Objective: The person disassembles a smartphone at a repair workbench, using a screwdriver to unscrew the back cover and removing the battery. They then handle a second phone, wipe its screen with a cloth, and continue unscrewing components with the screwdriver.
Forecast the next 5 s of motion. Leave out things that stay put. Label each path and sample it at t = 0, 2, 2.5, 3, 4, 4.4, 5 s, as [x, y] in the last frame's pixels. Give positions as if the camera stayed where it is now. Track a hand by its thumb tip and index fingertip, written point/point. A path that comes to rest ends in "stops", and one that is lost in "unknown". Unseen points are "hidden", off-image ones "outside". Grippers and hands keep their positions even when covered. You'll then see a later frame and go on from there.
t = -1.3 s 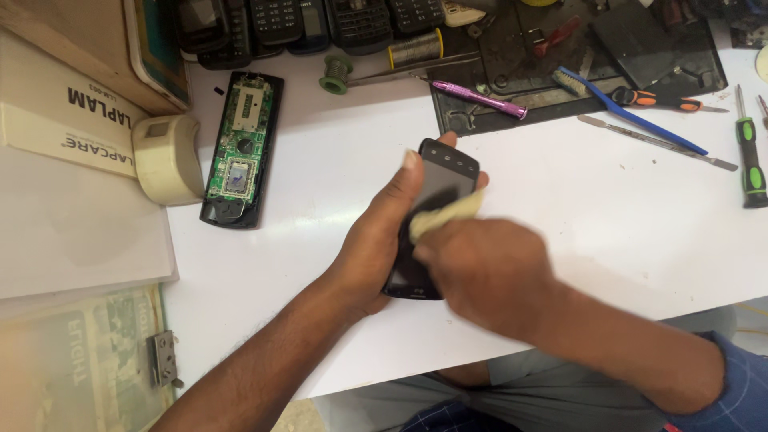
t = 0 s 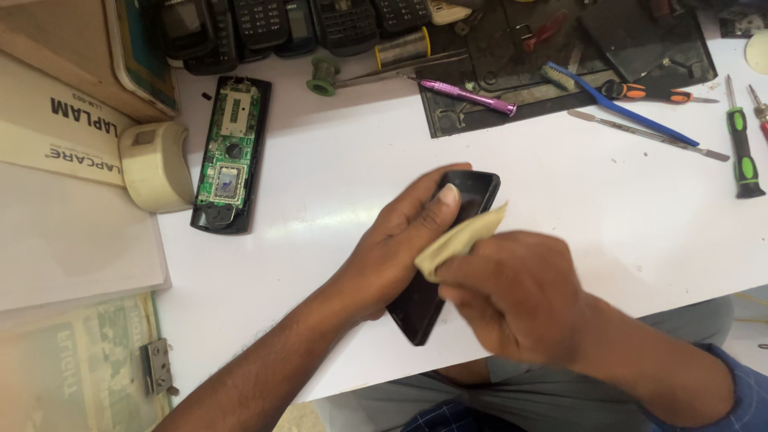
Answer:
small black smartphone: [439, 264] [388, 183] [395, 185] [402, 182] stops
beige cleaning cloth: [458, 240] [504, 175] stops
large blue and silver phone frame: hidden hidden hidden hidden [454, 126] [418, 123] [404, 122]
black SIM tray: hidden hidden hidden hidden [515, 108] [476, 198] [489, 212]
left hand: [444, 187]/[469, 173] [400, 218]/[353, 116] [407, 222]/[359, 122] [426, 198]/[378, 120] [398, 151]/[425, 136] [408, 166]/[416, 134] [409, 172]/[403, 123]

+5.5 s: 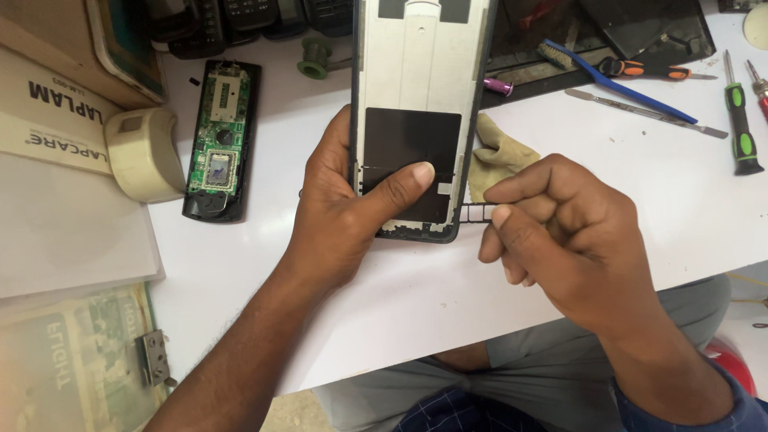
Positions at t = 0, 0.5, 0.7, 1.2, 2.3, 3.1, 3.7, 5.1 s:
large blue and silver phone frame: [418, 114] [400, 109] [400, 109] [400, 107] [403, 108] [408, 114] [418, 118] outside
black SIM tray: [480, 212] [483, 201] [482, 200] [485, 195] [494, 197] [483, 207] hidden hidden
left hand: [421, 171]/[405, 112] [414, 161]/[398, 114] [413, 160]/[399, 117] [414, 156]/[398, 113] [416, 161]/[400, 112] [417, 163]/[407, 119] [426, 167]/[416, 128] [419, 163]/[400, 144]
right hand: [507, 214]/[497, 203] [508, 203]/[501, 189] [511, 200]/[505, 189] [514, 194]/[508, 183] [535, 187]/[521, 205] [519, 190]/[473, 206] [494, 192]/[457, 222] outside

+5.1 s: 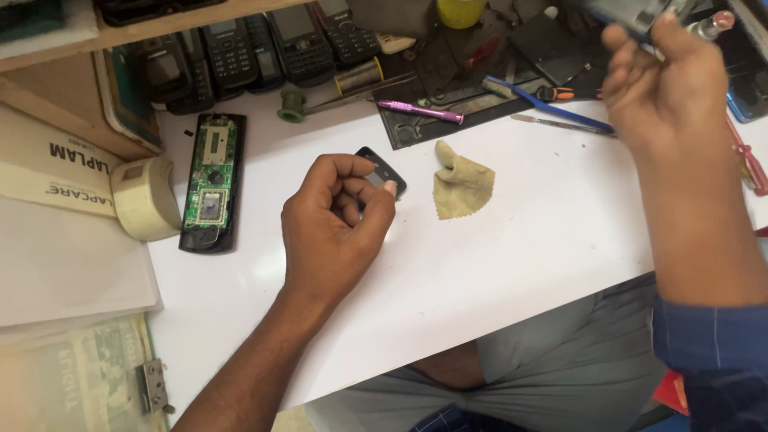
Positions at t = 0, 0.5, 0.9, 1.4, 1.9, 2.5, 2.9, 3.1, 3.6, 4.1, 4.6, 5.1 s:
small black smartphone: [374, 178] [374, 178] [366, 189] [362, 185] [351, 186] [399, 188] [412, 193] [410, 198] [402, 202] [394, 198] [394, 198] [389, 202]
beige cleaning cloth: [462, 185] [462, 185] [462, 185] [454, 187] [518, 136] [598, 73] hidden hidden hidden hidden hidden hidden
purple precision screwdriver: [420, 110] [420, 110] [420, 110] [420, 110] [420, 110] [418, 121] [486, 104] [452, 113] [436, 162] [398, 193] [380, 200] [364, 210]
left hand: [388, 191]/[371, 176] [368, 198]/[338, 155] [377, 222]/[337, 156] [380, 213]/[330, 150] [346, 189]/[339, 124] [390, 232]/[354, 144] [378, 237]/[368, 157] [386, 252]/[367, 180] [401, 249]/[377, 174] [398, 243]/[369, 162] [400, 243]/[370, 163] [421, 229]/[412, 186]

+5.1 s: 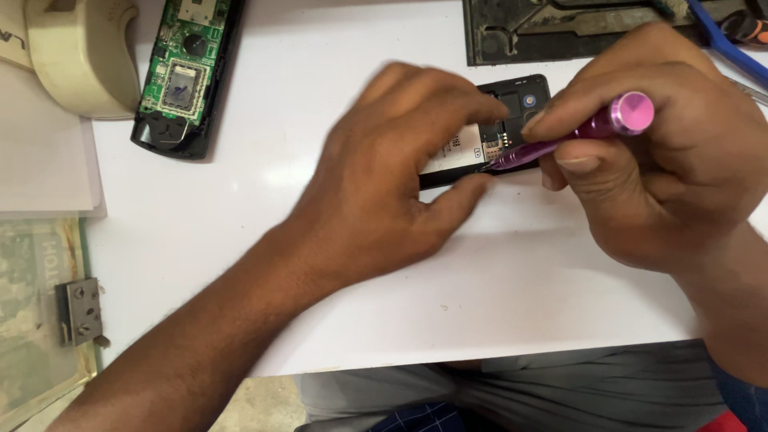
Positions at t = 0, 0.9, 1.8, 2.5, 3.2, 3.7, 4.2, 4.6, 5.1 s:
small black smartphone: [482, 134] [477, 137] [468, 144] [469, 140] [481, 130] [499, 191] [491, 150] [488, 171] [446, 134]
purple precision screwdriver: [566, 136] [568, 119] [554, 124] [564, 113] [650, 45] [643, 128] [585, 62] [642, 55] [601, 93]
left hand: [484, 186]/[494, 119] [510, 174]/[490, 153] [500, 175]/[486, 162] [475, 172]/[485, 136] [434, 183]/[442, 59] [456, 178]/[436, 142] [450, 189]/[449, 167] [490, 226]/[487, 108] [459, 180]/[450, 99]
right hand: [560, 158]/[557, 115] [557, 134]/[565, 91] [539, 146]/[542, 77] [556, 127]/[573, 89] [720, 21]/[653, 46] [658, 11]/[646, 36] [602, 49]/[615, 24] [648, 54]/[690, 8] [602, 96]/[661, 35]

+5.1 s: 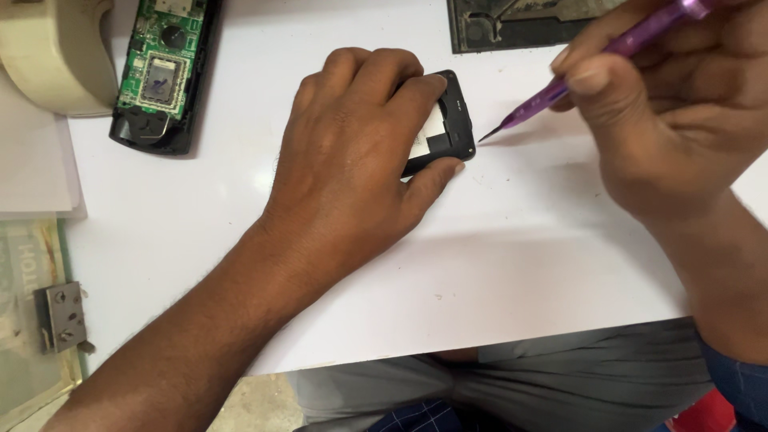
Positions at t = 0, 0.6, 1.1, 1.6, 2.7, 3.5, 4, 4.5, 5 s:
small black smartphone: [432, 125] [434, 126] [435, 126] [395, 144] stops
purple precision screwdriver: [582, 72] [574, 81] [548, 85] [532, 87] [542, 97] [534, 90] [526, 86] [523, 84] [522, 78]
left hand: [447, 171]/[435, 89] [449, 174]/[438, 87] [451, 171]/[440, 91] [501, 151]/[482, 139] [500, 149]/[489, 130] [502, 150]/[477, 131] [507, 146]/[467, 142] [505, 145]/[470, 141] [502, 144]/[469, 136]
right hand: [583, 81]/[639, 18] [559, 103]/[623, 24] [537, 99]/[564, 60] [522, 100]/[539, 56] [561, 109]/[550, 68] [536, 107]/[550, 62] [521, 106]/[545, 62] [514, 107]/[536, 66] [520, 103]/[528, 61]

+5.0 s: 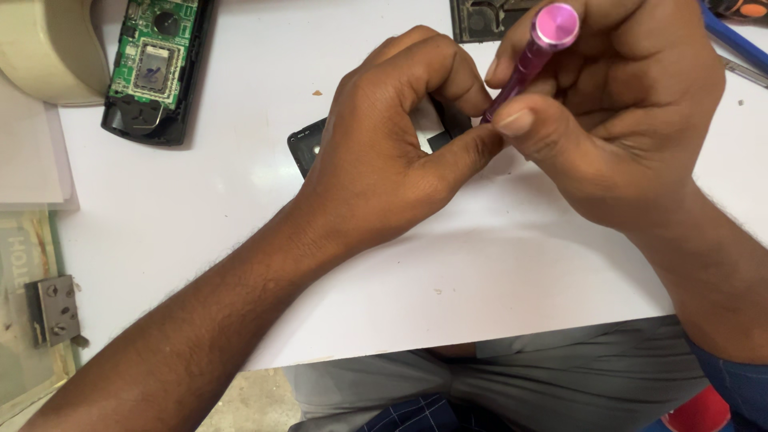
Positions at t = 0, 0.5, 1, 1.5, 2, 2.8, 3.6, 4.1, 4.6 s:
small black smartphone: [394, 136] [393, 135] [402, 134] [457, 177] [451, 173] [451, 173] [441, 168] [407, 162] [407, 163]
purple precision screwdriver: [526, 67] [535, 61] [555, 56] [550, 64] [586, 47] [578, 54] [551, 69] [563, 56] [556, 58]
left hand: [504, 136]/[470, 128] [494, 140]/[472, 122] [455, 145]/[483, 103] [472, 221]/[500, 85] [464, 223]/[485, 85] [463, 224]/[482, 91] [490, 202]/[489, 80] [519, 120]/[517, 102] [508, 123]/[509, 101]
right hand: [523, 92]/[532, 49] [507, 93]/[515, 54] [581, 60]/[561, 52] [585, 66]/[587, 49] [552, 77]/[581, 57] [521, 89]/[566, 63] [518, 95]/[501, 67] [544, 89]/[545, 44] [571, 65]/[551, 55]

